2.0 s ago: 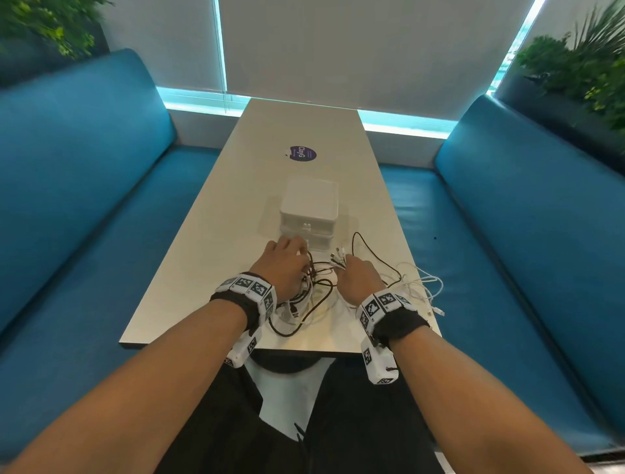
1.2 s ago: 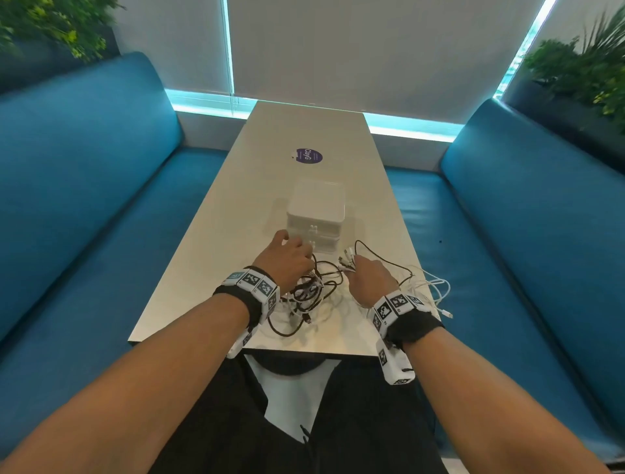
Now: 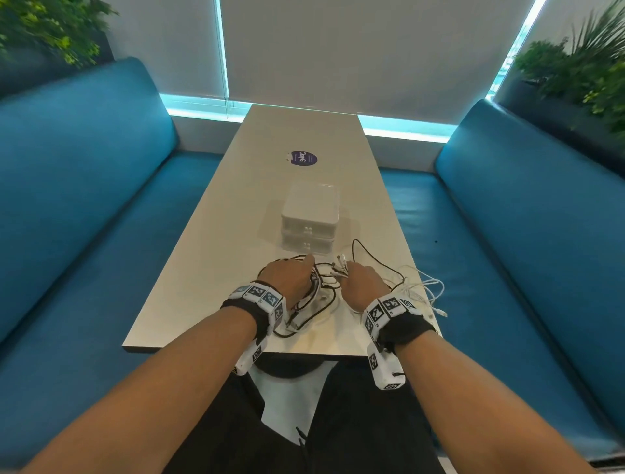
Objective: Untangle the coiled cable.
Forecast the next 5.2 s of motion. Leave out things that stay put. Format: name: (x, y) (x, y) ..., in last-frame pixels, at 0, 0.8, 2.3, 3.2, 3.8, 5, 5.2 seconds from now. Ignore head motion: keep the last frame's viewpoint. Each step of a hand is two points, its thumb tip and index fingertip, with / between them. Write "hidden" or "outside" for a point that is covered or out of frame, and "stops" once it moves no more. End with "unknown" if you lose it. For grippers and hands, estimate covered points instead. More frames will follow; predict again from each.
tangled bunch of black and white cables: (322, 291) (320, 291) (312, 291) (311, 293) (339, 289) (322, 290) (322, 291)
left hand: (305, 272)/(306, 269) (304, 263)/(307, 269) (304, 264)/(282, 275) (290, 270)/(281, 253) (345, 279)/(338, 272) (294, 282)/(297, 282) (298, 282)/(300, 282)
right hand: (337, 275)/(345, 276) (334, 278)/(341, 281) (349, 280)/(349, 281) (358, 280)/(360, 279) (355, 275)/(359, 275) (392, 282)/(386, 284) (384, 278)/(380, 282)

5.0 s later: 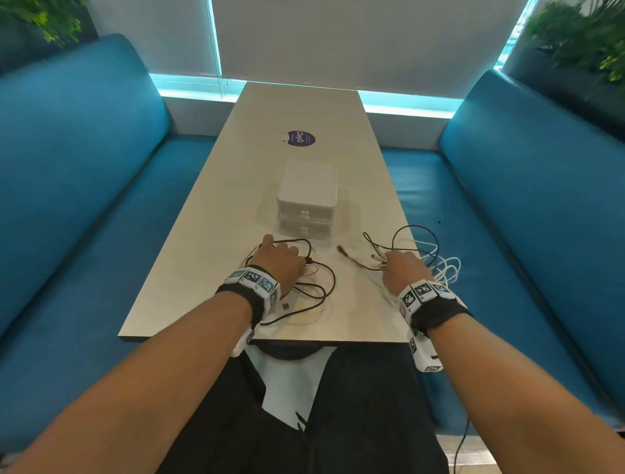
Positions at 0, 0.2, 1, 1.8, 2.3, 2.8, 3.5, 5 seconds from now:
left hand: (291, 268)/(295, 268) (296, 267)/(297, 267) (283, 252)/(281, 261) (289, 253)/(296, 254) (284, 239)/(296, 228) (326, 252)/(322, 250) (310, 260)/(306, 267) (317, 258)/(319, 261)
right hand: (393, 265)/(387, 267) (384, 262)/(380, 266) (337, 264)/(339, 273) (336, 259)/(339, 265) (339, 255)/(337, 261) (331, 234)/(329, 247) (341, 243)/(340, 255) (326, 259)/(323, 270)

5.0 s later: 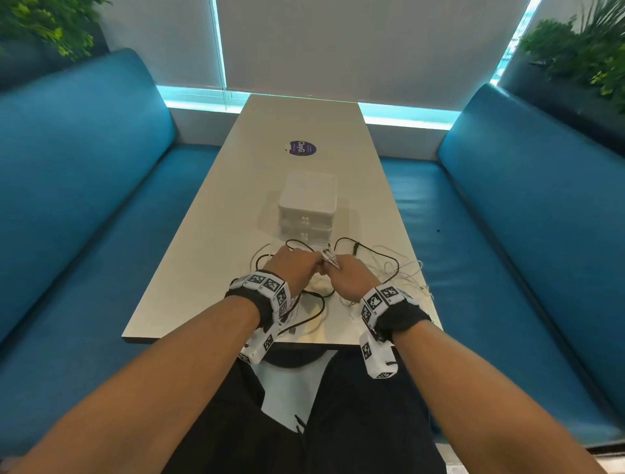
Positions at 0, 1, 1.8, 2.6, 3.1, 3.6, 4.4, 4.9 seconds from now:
tangled bunch of black and white cables: (322, 281) (321, 280) (325, 276) (322, 268) (325, 271) (324, 272) (326, 265) (322, 271)
left hand: (316, 262)/(318, 266) (313, 268)/(302, 275) (311, 281)/(298, 289) (288, 276)/(298, 267) (298, 275)/(303, 274) (312, 270)/(312, 265) (300, 273)/(298, 273) (293, 271)/(300, 268)
right hand: (325, 264)/(322, 275) (331, 271)/(329, 279) (339, 246)/(344, 259) (352, 260)/(355, 265) (358, 251)/(366, 261) (330, 268)/(334, 275) (372, 252)/(376, 255) (329, 272)/(331, 277)

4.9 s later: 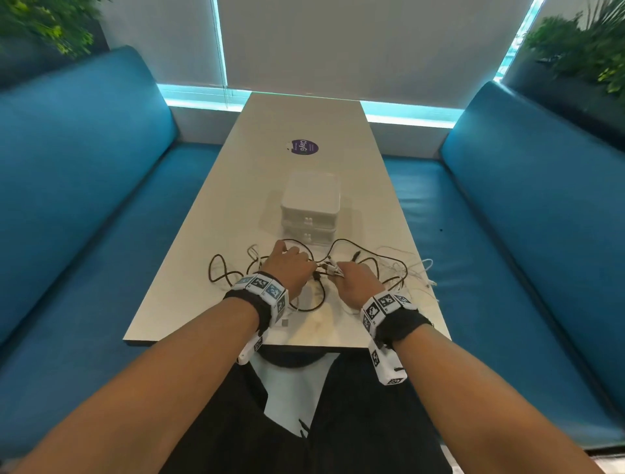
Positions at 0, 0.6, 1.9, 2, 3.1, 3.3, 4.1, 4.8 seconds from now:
tangled bunch of black and white cables: (325, 273) (328, 267) (332, 264) (332, 263) (335, 272) stops
left hand: (296, 273)/(304, 270) (293, 274)/(292, 276) (280, 272)/(283, 266) (284, 274)/(287, 269) (294, 282)/(296, 278) (290, 280)/(292, 271) (306, 282)/(299, 284) (298, 282)/(302, 279)
right hand: (333, 273)/(335, 279) (375, 262)/(378, 266) (391, 268)/(388, 274) (382, 263)/(380, 265) (351, 289)/(350, 283) (370, 279)/(368, 275) (324, 274)/(325, 281) (372, 271)/(369, 271)

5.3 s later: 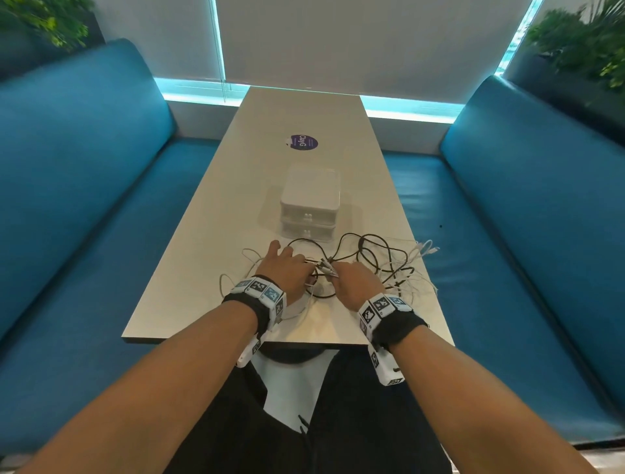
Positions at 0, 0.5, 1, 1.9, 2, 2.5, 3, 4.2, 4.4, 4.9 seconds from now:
tangled bunch of black and white cables: (340, 264) (339, 265) (337, 264) (344, 268) (344, 268) (325, 268) (307, 272) (315, 266) stops
left hand: (305, 275)/(304, 273) (275, 270)/(280, 266) (292, 276)/(289, 264) (288, 282)/(279, 269) (288, 282)/(281, 269) (280, 270)/(278, 251) (253, 280)/(226, 261) (242, 281)/(250, 276) (241, 278)/(240, 282) (262, 247)/(258, 266)
right hand: (329, 272)/(332, 275) (409, 277)/(404, 277) (340, 268)/(335, 264) (376, 263)/(374, 264) (347, 261)/(349, 267) (290, 298)/(300, 292) (295, 291)/(303, 281) (305, 280)/(313, 280) (300, 281)/(311, 283) (307, 263)/(315, 275)

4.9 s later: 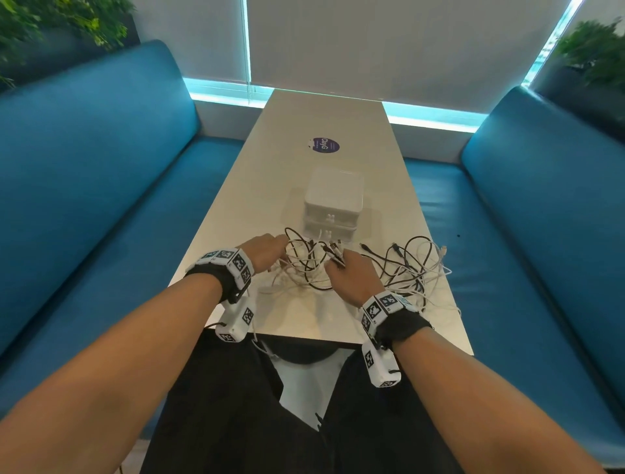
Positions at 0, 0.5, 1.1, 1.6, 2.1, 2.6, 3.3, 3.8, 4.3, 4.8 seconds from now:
tangled bunch of black and white cables: (337, 262) (333, 262) (334, 268) (333, 268) (336, 270) (341, 273) (335, 271) (349, 274) (345, 274) (346, 278)
left hand: (286, 243)/(281, 263) (288, 260)/(289, 265) (275, 225)/(282, 235) (299, 226)/(305, 230) (334, 235)/(321, 258) (331, 272)/(331, 274) (303, 231)/(308, 241) (342, 247)/(346, 252) (332, 262)/(332, 273) (341, 266)/(340, 279)
right hand: (329, 262)/(337, 274) (321, 242)/(327, 255) (339, 265)/(348, 271) (341, 248)/(344, 254) (335, 236)/(335, 255) (334, 248)/(342, 260) (340, 255)/(343, 263) (347, 235)/(348, 254) (358, 240)/(352, 249) (346, 229)/(345, 249)

